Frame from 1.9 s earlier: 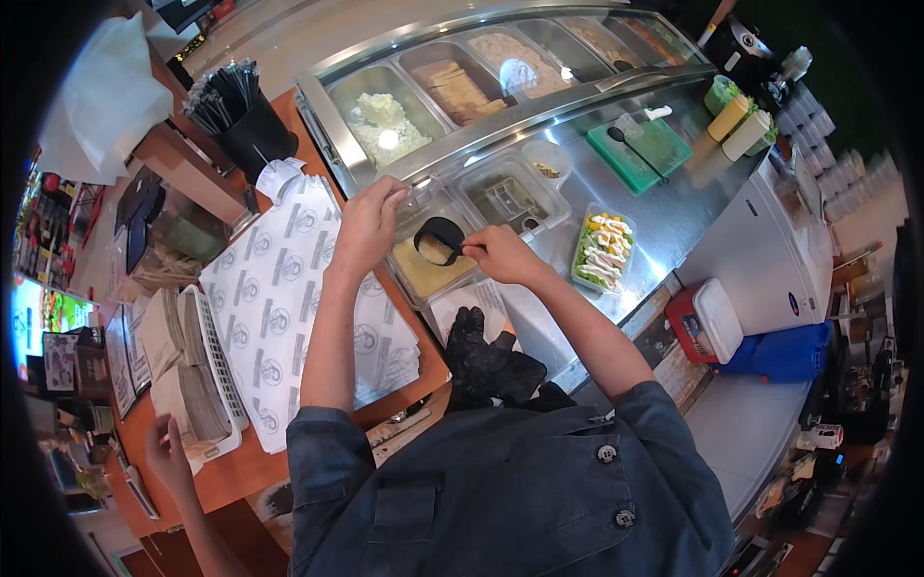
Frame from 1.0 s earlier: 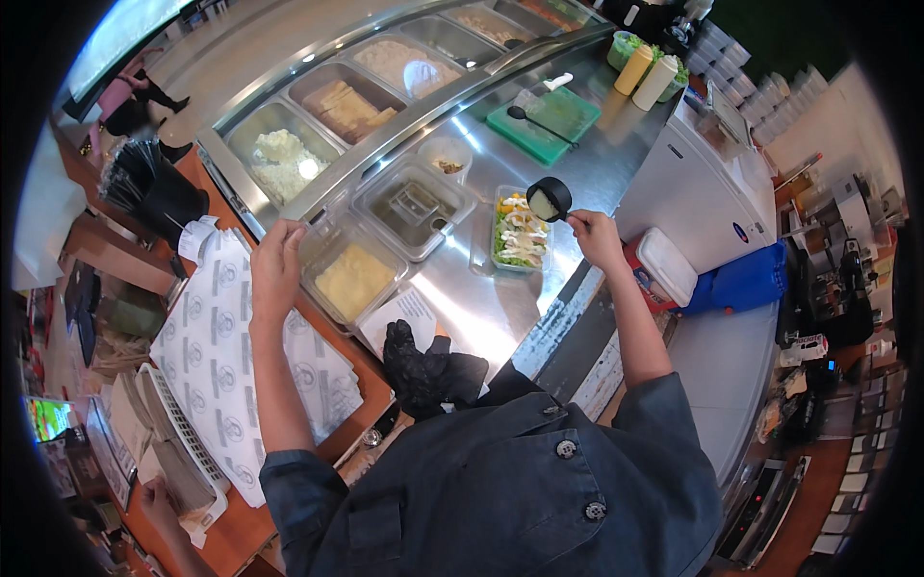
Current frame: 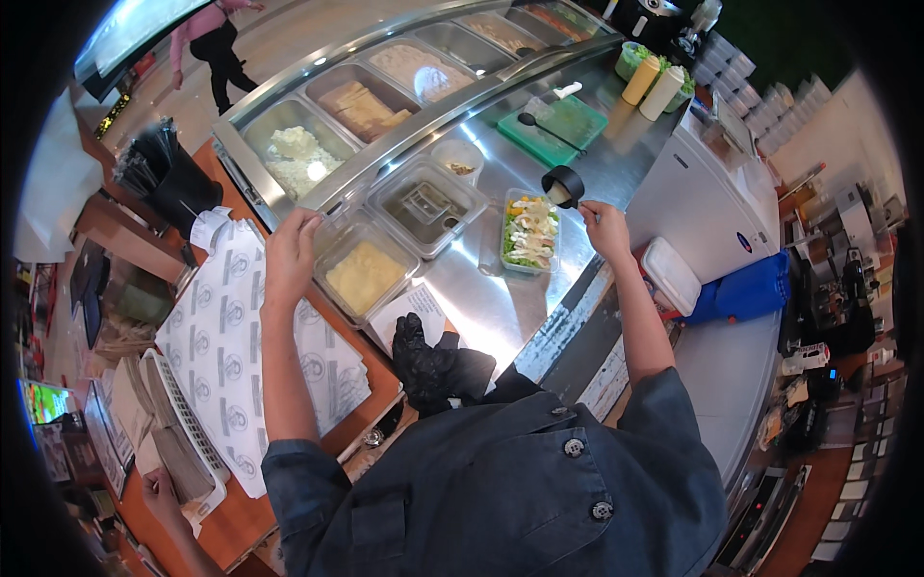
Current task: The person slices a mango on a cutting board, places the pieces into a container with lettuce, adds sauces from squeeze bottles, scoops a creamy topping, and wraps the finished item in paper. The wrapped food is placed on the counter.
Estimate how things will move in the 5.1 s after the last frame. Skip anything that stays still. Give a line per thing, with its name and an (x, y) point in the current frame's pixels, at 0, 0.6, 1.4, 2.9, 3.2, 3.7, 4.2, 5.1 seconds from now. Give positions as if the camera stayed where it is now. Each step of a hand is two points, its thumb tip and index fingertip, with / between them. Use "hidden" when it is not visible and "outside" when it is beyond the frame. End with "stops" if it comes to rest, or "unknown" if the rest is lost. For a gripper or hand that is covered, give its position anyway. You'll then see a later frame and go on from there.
black measuring scoop: (563, 186) (561, 210) (376, 247) (332, 265) stops
clear square food pan lid: (336, 225) (337, 224) (331, 214) (346, 278) stops
left hand: (312, 221)/(313, 220) (314, 219)/(315, 219) (308, 211)/(310, 211) (786, 316)/(796, 349) (809, 227)/(824, 230) (786, 138)/(783, 138) (746, 150)/(750, 149) (696, 190)/(692, 183)
right hand: (584, 208)/(584, 205) (585, 234)/(585, 231) (422, 282)/(406, 268) (663, 241)/(665, 225) (740, 215)/(741, 206) (758, 205)/(765, 200) (783, 199)/(783, 199) (734, 168)/(748, 161)

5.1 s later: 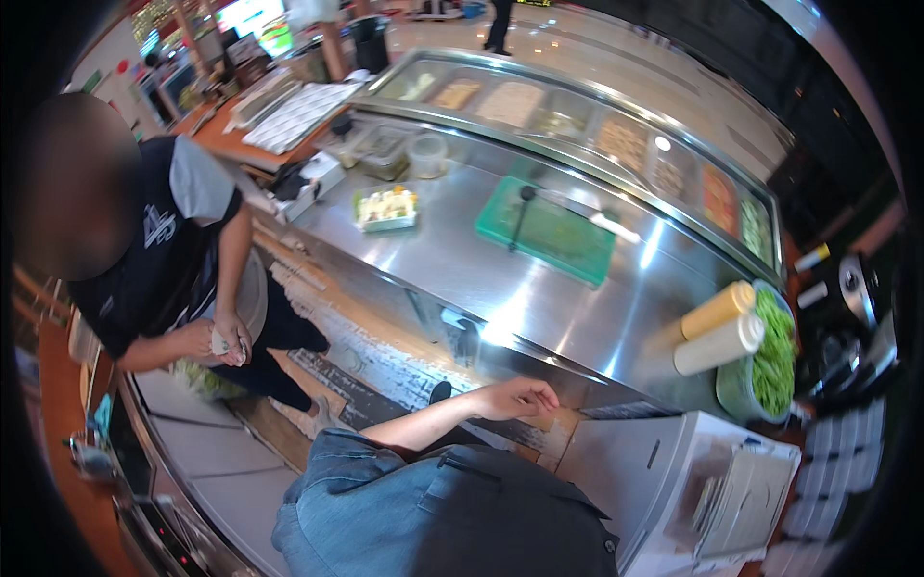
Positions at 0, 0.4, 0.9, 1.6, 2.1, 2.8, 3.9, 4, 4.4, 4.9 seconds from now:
clear container of salad: (385, 209) (385, 209) (385, 209) (385, 209) (381, 215) (395, 236) (392, 240) (398, 241) stops
clear rectangular takeaway lid: hidden hidden hidden (379, 199) (382, 211) (393, 234) (391, 236) (396, 238) stops
left hand: (542, 412)/(555, 406) (493, 340)/(503, 336) (441, 312)/(448, 307) (327, 363)/(329, 357) (331, 294)/(332, 288) (382, 231)/(372, 215) (369, 244)/(363, 220) (374, 244)/(366, 223) (391, 241)/(371, 223) (403, 241)/(380, 215)
right hand: (704, 561)/outside (720, 527)/(747, 540) (784, 492)/(811, 506) (397, 222)/(368, 185) (405, 234)/(371, 199) (401, 256)/(381, 225) (409, 269)/(388, 240) (410, 271)/(389, 242) (414, 268)/(390, 235) (418, 254)/(404, 214)

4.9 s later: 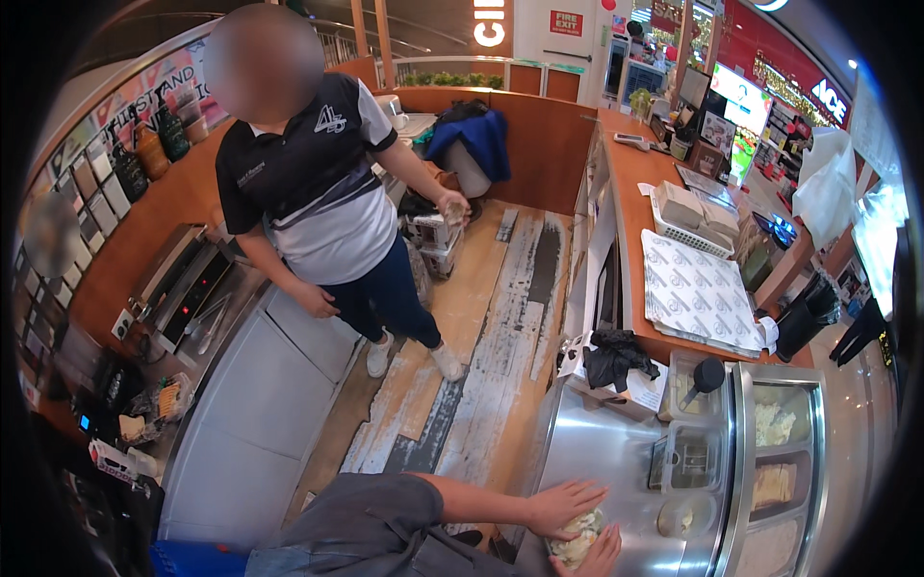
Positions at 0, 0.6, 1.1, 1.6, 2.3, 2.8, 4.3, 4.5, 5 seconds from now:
clear container of salad: (576, 534) (582, 527) (584, 538) (582, 527) (534, 346) (586, 207) (642, 176) stops
clear rectangular takeaway lid: (577, 532) (584, 526) (586, 538) (583, 527) (534, 339) (587, 203) (643, 174) stops
left hand: (574, 532)/(603, 494) (580, 529)/(606, 489) (578, 530)/(597, 488) (578, 506)/(580, 474) (504, 302)/(510, 310) (472, 231)/(479, 240) (489, 233)/(485, 240) (540, 217)/(541, 221) (565, 212)/(573, 230)
right hand: (557, 559)/(606, 529) (563, 548)/(613, 521) (580, 545)/(622, 539) (610, 541)/(634, 537) (577, 361)/(587, 351) (610, 221)/(616, 222) (599, 304)/(606, 310) (605, 275)/(613, 280) (561, 224)/(562, 227)

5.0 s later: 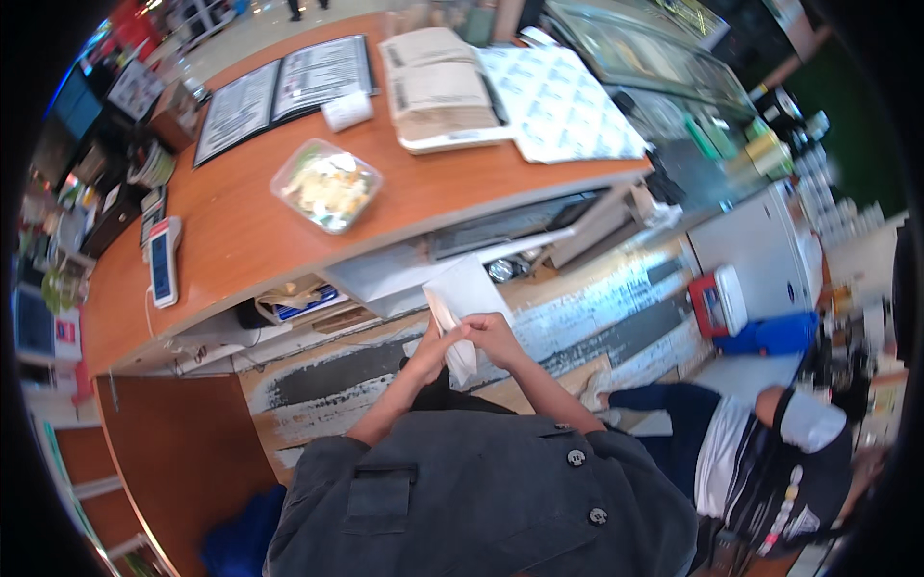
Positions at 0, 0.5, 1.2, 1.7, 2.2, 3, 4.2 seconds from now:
clear container of salad: (326, 186) (326, 186) (326, 186) (326, 186) (326, 186) (326, 186) (209, 70)
clear rectangular takeaway lid: (326, 183) (326, 183) (326, 183) (326, 183) (326, 183) (326, 183) (214, 56)
white paper bag: (452, 335) (557, 332) (598, 366) (622, 352) (640, 364) (464, 397) (232, 197)
left hand: (462, 325)/(453, 308) (506, 315)/(498, 314) (603, 357)/(601, 347) (584, 377)/(584, 373) (536, 358)/(541, 322) (408, 320)/(416, 316) (174, 229)/(169, 206)
right hand: (457, 329)/(454, 328) (607, 358)/(604, 350) (564, 347)/(573, 320) (596, 337)/(611, 323) (607, 374)/(618, 360) (469, 346)/(460, 298) (215, 89)/outside

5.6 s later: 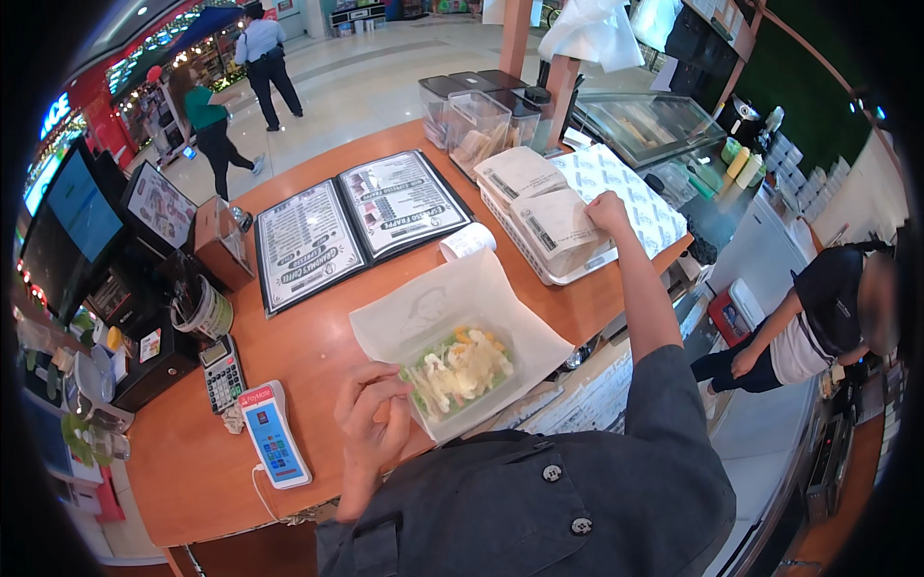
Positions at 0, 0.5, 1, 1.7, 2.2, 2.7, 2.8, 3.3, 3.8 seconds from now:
clear container of salad: (458, 371) (455, 371) (443, 387) (455, 375) (456, 369) (454, 358) (455, 354) (462, 339) (456, 346)
clear rectangular takeaway lid: (458, 368) (454, 369) (442, 384) hidden hidden hidden hidden hidden hidden
white paper bag: (459, 340) (457, 342) (438, 344) (449, 372) (450, 366) (443, 348) (445, 343) (450, 320) (446, 327)
brown printed napkin: (560, 228) (567, 212) (429, 344) (463, 373) (460, 365) (459, 355) (459, 349) (466, 334) (461, 342)
wooden fork: hidden hidden hidden hidden hidden hidden (486, 98) (469, 295) (450, 334)
left hand: (395, 392)/(403, 385) (396, 400)/(403, 393) (380, 401)/(393, 399) (460, 430)/(407, 395) (478, 421)/(428, 399) (467, 422)/(419, 395) (468, 420)/(415, 390) (473, 397)/(379, 360) (469, 409)/(393, 373)
right hand: (589, 209)/(593, 210) (596, 183)/(600, 183) (464, 372)/(456, 365) (478, 107)/(478, 107) (481, 129)/(480, 130) (496, 95)/(494, 93) (504, 83)/(502, 81) (525, 264)/(516, 263) (543, 331)/(523, 261)

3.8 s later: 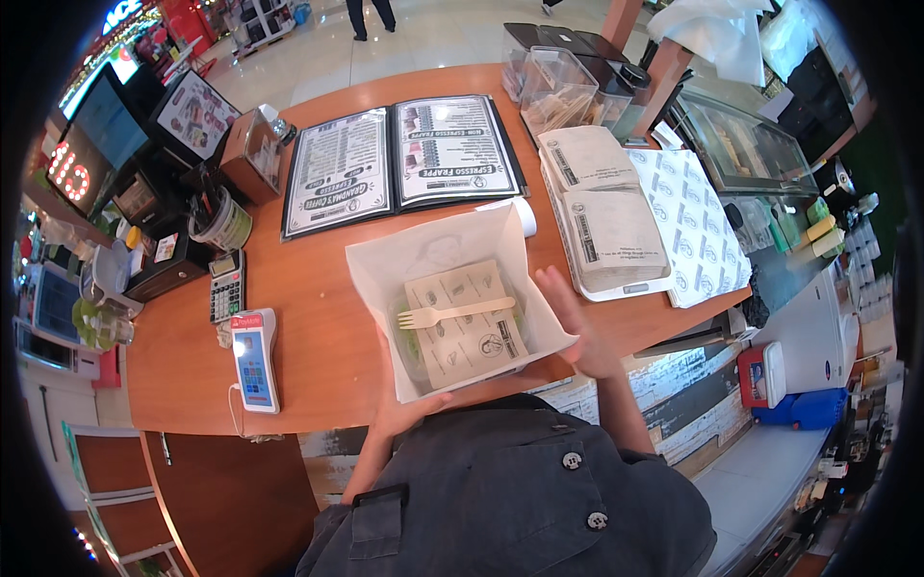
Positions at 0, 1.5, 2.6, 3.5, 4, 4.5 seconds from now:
white paper bag: (455, 301) (496, 348) (435, 384) (462, 395) (508, 385) (646, 411)
left hand: (446, 395)/(387, 331) (434, 334)/(419, 317) (445, 331)/(435, 323) (464, 353)/(438, 333) (444, 297)/(462, 289) (660, 439)/(685, 434)
right hand: (544, 355)/(554, 266) (520, 321)/(511, 294) (509, 308)/(499, 302) (469, 369)/(489, 336) (549, 350)/(561, 348) (655, 481)/(672, 464)

